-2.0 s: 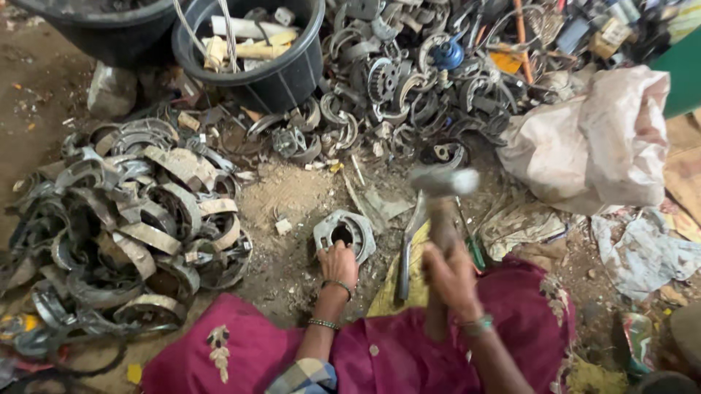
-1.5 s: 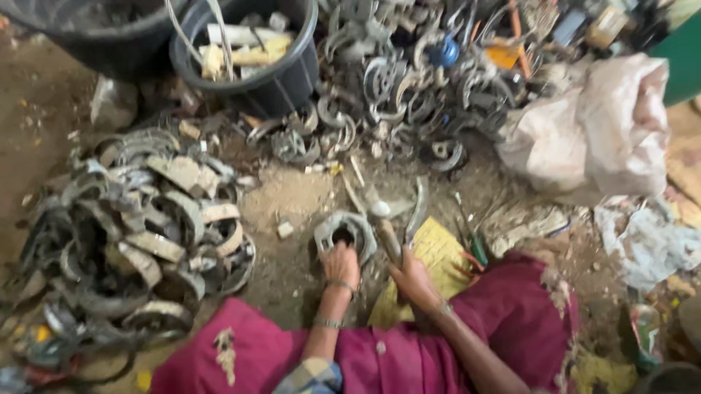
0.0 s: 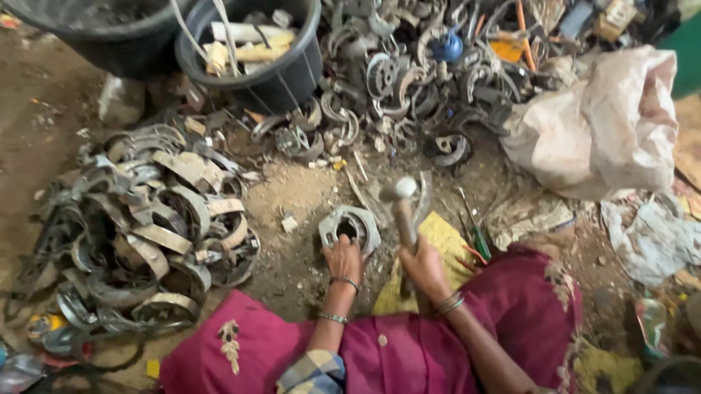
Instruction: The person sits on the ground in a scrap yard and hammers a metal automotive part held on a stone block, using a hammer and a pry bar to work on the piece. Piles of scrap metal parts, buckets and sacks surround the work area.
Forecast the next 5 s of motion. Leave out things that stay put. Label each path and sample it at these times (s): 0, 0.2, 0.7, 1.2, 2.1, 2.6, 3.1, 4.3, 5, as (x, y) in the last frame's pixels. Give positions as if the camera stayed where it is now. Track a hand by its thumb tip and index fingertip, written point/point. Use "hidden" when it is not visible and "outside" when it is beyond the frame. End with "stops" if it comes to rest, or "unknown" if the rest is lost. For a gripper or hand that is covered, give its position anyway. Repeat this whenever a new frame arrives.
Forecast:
wooden-handled hammer: (406, 228) (501, 170) (419, 219) (432, 203) (392, 232) (511, 175) (470, 186) (398, 233) (408, 229)
right hand: (401, 248)/(408, 243) (452, 203)/(457, 197) (409, 245)/(416, 238) (416, 231)/(429, 220) (391, 258)/(400, 249) (439, 209)/(446, 202) (441, 220)/(450, 208) (395, 260)/(406, 250) (402, 252)/(412, 241)

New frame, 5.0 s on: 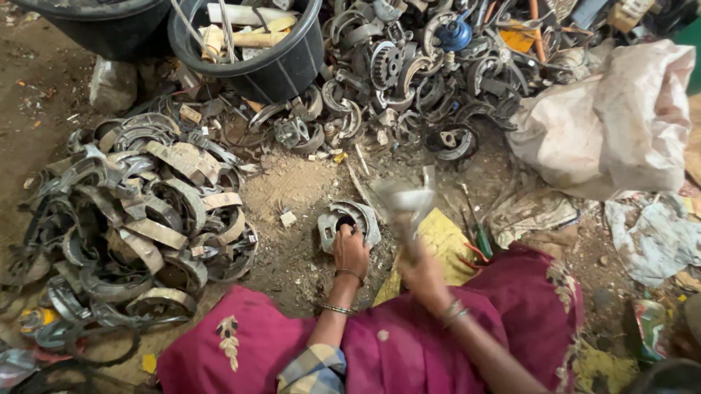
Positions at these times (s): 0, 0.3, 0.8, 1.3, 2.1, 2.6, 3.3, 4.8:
wooden-handled hammer: (410, 230) (442, 218) (409, 229) (447, 219) (444, 241) stops
curved metal brake shoe: (357, 216) (356, 216) (353, 215) (340, 217) (348, 221) (349, 216) (354, 229) (361, 219)
left hand: (364, 245)/(358, 232) (365, 246)/(356, 226) (357, 235)/(353, 227) (345, 234)/(343, 233) (340, 234)/(331, 218) (356, 229)/(350, 212) (374, 262)/(377, 238) (363, 252)/(360, 233)
right hand: (403, 253)/(414, 242) (428, 250)/(434, 240) (409, 255)/(417, 241) (430, 240)/(441, 236) (431, 246)/(431, 249) stops

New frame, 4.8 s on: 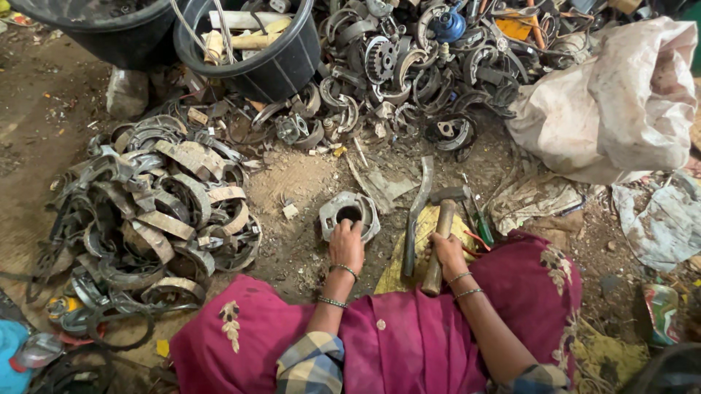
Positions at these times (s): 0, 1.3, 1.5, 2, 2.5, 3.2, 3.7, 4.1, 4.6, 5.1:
wooden-handled hammer: (444, 230) (532, 164) (455, 178) (500, 149) (409, 220) (402, 226) (588, 150) (412, 216) (515, 156) (473, 178)
left hand: (363, 242)/(360, 224) (363, 240)/(359, 223) (362, 235)/(359, 222) (364, 240)/(359, 222) (359, 230)/(358, 225) (360, 236)/(358, 229) (361, 224)/(357, 218) stops
right hand: (429, 231)/(429, 234) (455, 202)/(466, 196) (418, 218)/(422, 211) (443, 197)/(454, 185) (405, 253)/(416, 236) (402, 258)/(410, 248) (475, 184)/(488, 178) (412, 253)/(421, 235) (439, 203)/(445, 192) (446, 221)/(454, 213)

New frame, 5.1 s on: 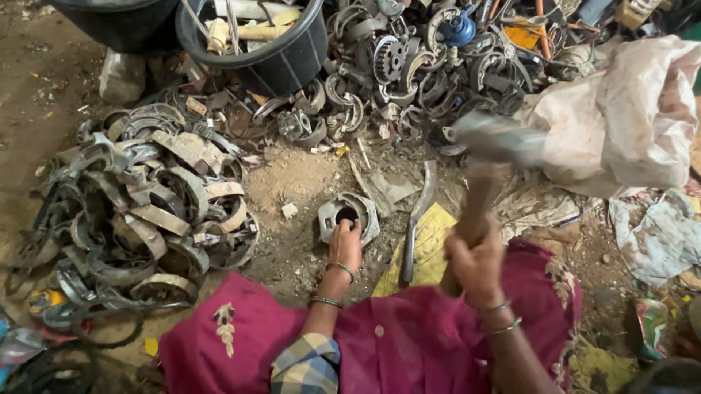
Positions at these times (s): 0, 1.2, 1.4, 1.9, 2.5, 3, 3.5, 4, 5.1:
wooden-handled hammer: (482, 192) (472, 191) (419, 225) (578, 175) (426, 215) (465, 227) stops
curved metal pry blade: (415, 219) (415, 219) (415, 219) (415, 219) (415, 219) (415, 219) (415, 219) (423, 221) (373, 222)
curved metal brake shoe: (358, 209) (358, 206) (356, 205) (359, 203) (356, 203) (355, 200) (323, 197) (344, 202) (352, 216)
left hand: (359, 228)/(356, 221) (360, 224)/(357, 212) (358, 227)/(357, 212) (361, 225)/(357, 210) (359, 231)/(357, 210) (367, 227)/(369, 201) (319, 208)/(318, 196) (346, 209)/(342, 201) (349, 229)/(343, 211)
right hand: (451, 233)/(460, 225) (433, 230)/(438, 224) (416, 262)/(426, 248) (481, 197)/(493, 188) (416, 241)/(422, 231) (450, 218)/(446, 222) (423, 240)/(437, 220) (399, 244)/(416, 237) (398, 258)/(403, 256)

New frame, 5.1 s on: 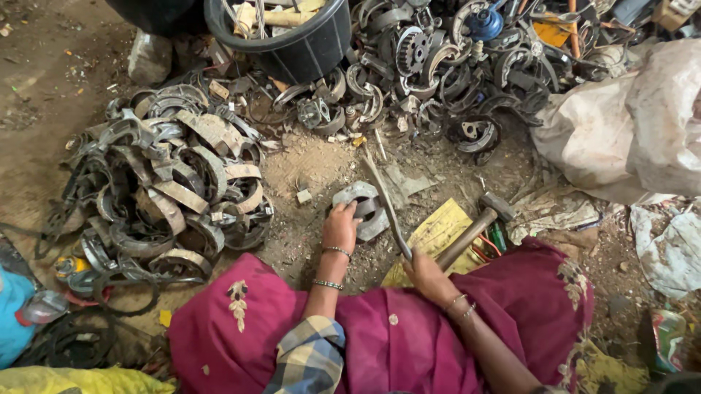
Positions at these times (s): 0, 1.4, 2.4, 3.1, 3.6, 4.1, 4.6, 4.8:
curved metal pry blade: (388, 208) (419, 178) (420, 177) (394, 207) (487, 162) (603, 182) (452, 140) (591, 181)
left hand: (361, 221)/(355, 202) (354, 214)/(352, 202) (358, 218)/(357, 206) (351, 212)/(350, 209) (358, 219)/(356, 211) (358, 219)/(357, 212) stops
right hand: (408, 252)/(413, 250) (425, 246)/(432, 239) (419, 237)/(425, 228) (408, 254)/(416, 249) (439, 225)/(446, 218) (490, 208)/(494, 205) (444, 227)/(455, 221) (472, 214)/(481, 209)

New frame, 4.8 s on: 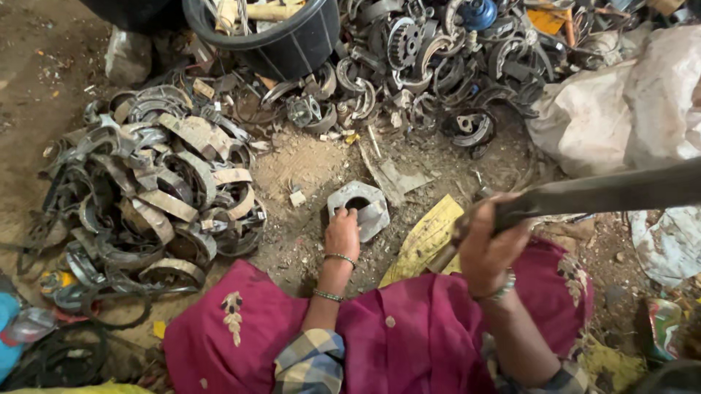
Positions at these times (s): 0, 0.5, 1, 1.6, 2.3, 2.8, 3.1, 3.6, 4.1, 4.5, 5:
curved metal pry blade: (602, 194) (551, 142) (411, 175) (423, 205) (441, 158) (394, 192) (608, 126) (441, 166) (405, 215) stops
curved metal brake shoe: (365, 214) (364, 217) (365, 214) (362, 207) (364, 208) (365, 209) (366, 208) (363, 206) (361, 205) (364, 202) (329, 196)
left hand: (356, 225)/(353, 218) (356, 223)/(355, 216) (353, 220)/(352, 214) (352, 220)/(349, 213) (354, 216)/(352, 209) (357, 218)/(353, 211) (357, 218)/(353, 211) (353, 216)/(349, 208) (353, 218)/(349, 212) (372, 222)/(356, 190) (343, 194)/(336, 187)
right hand: (471, 216)/(480, 212) (464, 212)/(471, 206) (425, 238)/(432, 228) (423, 247)/(430, 245) (437, 232)/(447, 228) (408, 250)/(417, 243) (490, 200)/(498, 193) (440, 233)/(447, 232) (419, 244)/(426, 238) (412, 248)/(422, 249) (410, 250)/(420, 249)

